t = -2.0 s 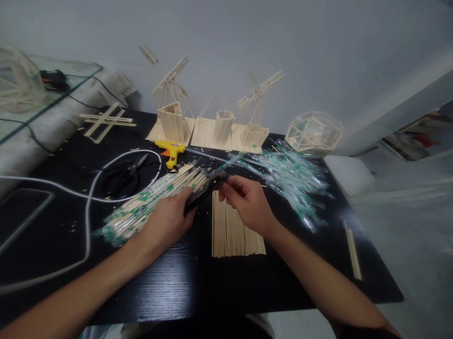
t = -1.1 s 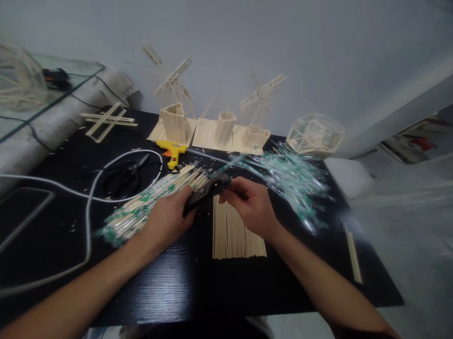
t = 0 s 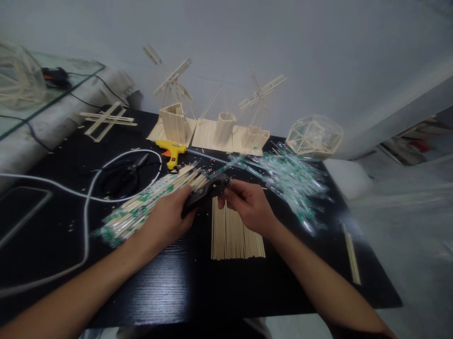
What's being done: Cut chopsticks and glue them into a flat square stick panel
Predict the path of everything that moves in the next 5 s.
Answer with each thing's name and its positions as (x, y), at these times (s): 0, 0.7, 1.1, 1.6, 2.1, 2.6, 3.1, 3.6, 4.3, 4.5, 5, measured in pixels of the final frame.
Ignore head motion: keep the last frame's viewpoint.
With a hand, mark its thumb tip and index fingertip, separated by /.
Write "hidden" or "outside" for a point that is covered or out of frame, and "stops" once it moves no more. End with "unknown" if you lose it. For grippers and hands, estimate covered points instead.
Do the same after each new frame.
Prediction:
wooden chopstick: (246, 187) (240, 185) (238, 193) (249, 197) stops
left hand: (194, 206)/(190, 205) (194, 200)/(189, 203) (187, 204)/(184, 202) (186, 205)/(186, 200) (187, 204)/(188, 193) (189, 207)/(191, 194) (190, 205)/(192, 192) stops
right hand: (217, 191)/(222, 205) (220, 187)/(213, 197) (220, 195)/(227, 198) (218, 198)/(216, 192) (217, 203)/(218, 194) (221, 197)/(222, 197) (224, 197)/(225, 197) (224, 198)/(221, 195) (223, 199)/(224, 200) (222, 201)/(225, 201) (230, 200)/(227, 202)

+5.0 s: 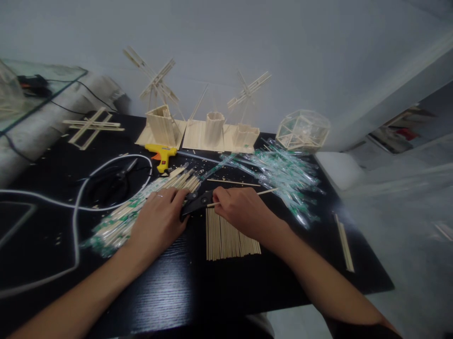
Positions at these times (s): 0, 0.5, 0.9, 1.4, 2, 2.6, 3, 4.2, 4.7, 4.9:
black cutting shears: (197, 202) (197, 201) (196, 197) (195, 198) (197, 198) (196, 196) (191, 198) (172, 175) stops
wooden chopstick: (242, 198) (242, 197) (247, 182) (235, 191) (237, 198) (292, 148) hidden (209, 220) (216, 225) (216, 226)
left hand: (184, 207)/(187, 193) (183, 206)/(186, 192) (182, 209)/(175, 211) (183, 206)/(181, 196) (184, 208)/(178, 204) (180, 206)/(176, 204) (181, 204)/(177, 201) (194, 196)/(188, 195) stops
right hand: (223, 200)/(220, 202) (221, 199)/(220, 201) (234, 178)/(235, 180) (219, 191)/(216, 191) (209, 204)/(210, 201) (282, 146)/(283, 150) unknown

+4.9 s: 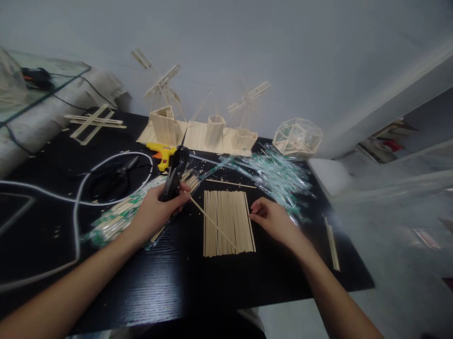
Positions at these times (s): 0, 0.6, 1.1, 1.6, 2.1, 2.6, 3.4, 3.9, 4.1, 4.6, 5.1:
black cutting shears: (175, 173) (177, 175) (179, 171) (186, 169) (176, 165) (181, 171) (134, 138) (158, 164) (170, 174) (206, 134) (219, 158)
wooden chopstick: (214, 223) (212, 223) (211, 229) (186, 204) (190, 195) (193, 195) (181, 187) (191, 189) (212, 190) (261, 169) (262, 152)
wooden chopstick: (251, 222) (256, 208) (234, 207) (189, 203) (193, 196) (196, 195) (198, 206) (193, 199) (202, 199) (290, 162) (291, 166)
left hand: (194, 195)/(188, 192) (195, 196)/(189, 193) (194, 194)/(190, 189) (184, 183)/(188, 168) (191, 186)/(186, 178) (194, 190)/(188, 187) (175, 165)/(167, 162) (179, 174)/(184, 171) (189, 180)/(193, 179) (214, 156)/(204, 162) (202, 168)/(203, 151)
right hand: (251, 215)/(252, 211) (260, 211)/(256, 205) (230, 215)/(230, 215) (183, 199)/(182, 200) (186, 199)/(188, 203) (187, 202)/(190, 206) (186, 208)/(183, 202) (196, 212)/(179, 202) (198, 214)/(190, 202) (249, 160)/(248, 170) (250, 165)/(251, 160)

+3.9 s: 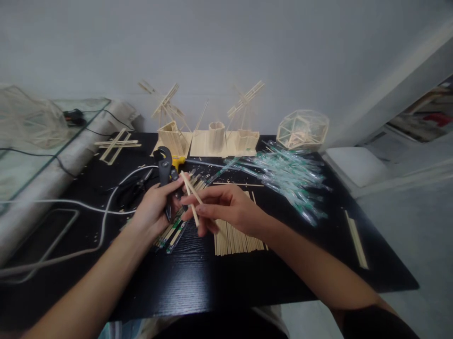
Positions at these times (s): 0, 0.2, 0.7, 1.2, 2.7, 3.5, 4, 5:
black cutting shears: (166, 173) (177, 182) (201, 143) (215, 162) stops
wooden chopstick: (194, 192) (206, 190) (246, 167) (246, 152) (246, 163) (246, 167) (245, 167) (228, 184)
wooden chopstick: (191, 201) (197, 199) (268, 158) (270, 162) (260, 158) (258, 161) (257, 161) (257, 168)
left hand: (185, 181)/(189, 177) (194, 185)/(198, 184) (209, 161)/(202, 167) (200, 172)/(200, 158) (198, 174)/(198, 161) (196, 174)/(196, 161) (194, 175)/(194, 171) (225, 180)/(219, 189)
right hand: (194, 211)/(180, 204) (195, 212)/(187, 203) (233, 161)/(236, 170) (237, 165)/(237, 160) (233, 167)/(239, 176) (232, 170)/(241, 182) (231, 168)/(239, 179) (248, 146)/(249, 155)

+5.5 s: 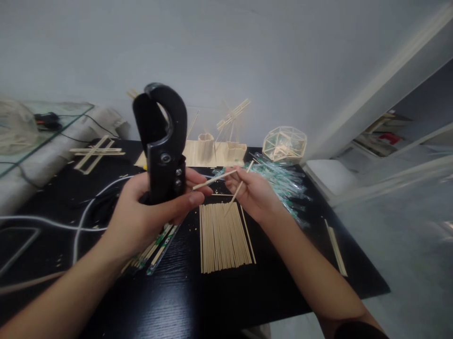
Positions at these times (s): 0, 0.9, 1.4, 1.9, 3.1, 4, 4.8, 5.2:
black cutting shears: (163, 151) (188, 156) (197, 166) (181, 174) (168, 184) (171, 198) (183, 194) (203, 210)
wooden chopstick: (215, 179) (196, 197) (192, 206) (190, 208) (190, 207) (189, 208) (203, 196) (230, 228)
wooden chopstick: (239, 187) (198, 197) (194, 206) (192, 208) (192, 208) (191, 210) (261, 213) (260, 222)
left hand: (203, 192)/(200, 183) (195, 178)/(190, 178) (196, 187)/(192, 184) (191, 196)/(186, 189) (156, 202)/(158, 186) (130, 216)/(143, 210) (185, 205)/(173, 199) (200, 217)/(194, 227)
right hand: (231, 164)/(233, 170) (197, 197)/(190, 198) (189, 206)/(188, 209) (187, 209)/(192, 216) (186, 213)/(188, 217) (186, 213)/(186, 216) (255, 214)/(253, 211) (258, 218)/(259, 217)

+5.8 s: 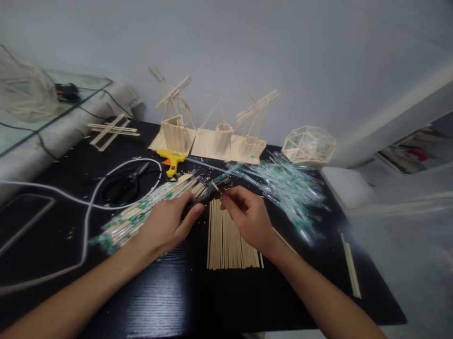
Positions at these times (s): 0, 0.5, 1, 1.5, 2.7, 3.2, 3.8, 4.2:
black cutting shears: (202, 197) (215, 207) (213, 203) (204, 200) (202, 202) (199, 192) (179, 180) (193, 190)
wooden chopstick: (234, 218) (242, 238) (244, 241) (268, 231) (260, 240) stops
wooden chopstick: (241, 193) (241, 193) (241, 193) (241, 193) (241, 193) (239, 190) (219, 203) (208, 203)
left hand: (201, 204)/(191, 212) (206, 211)/(193, 223) (206, 209)/(188, 222) (202, 201)/(188, 216) (203, 204)/(187, 219) (198, 198)/(187, 214) (192, 193)/(187, 199) (199, 202)/(195, 207)
right hand: (221, 197)/(221, 200) (221, 220)/(217, 202) (223, 218)/(216, 196) (260, 207)/(261, 193) (310, 162)/(314, 155) (256, 194)/(251, 193) (244, 211)/(236, 214) (217, 208)/(213, 206)

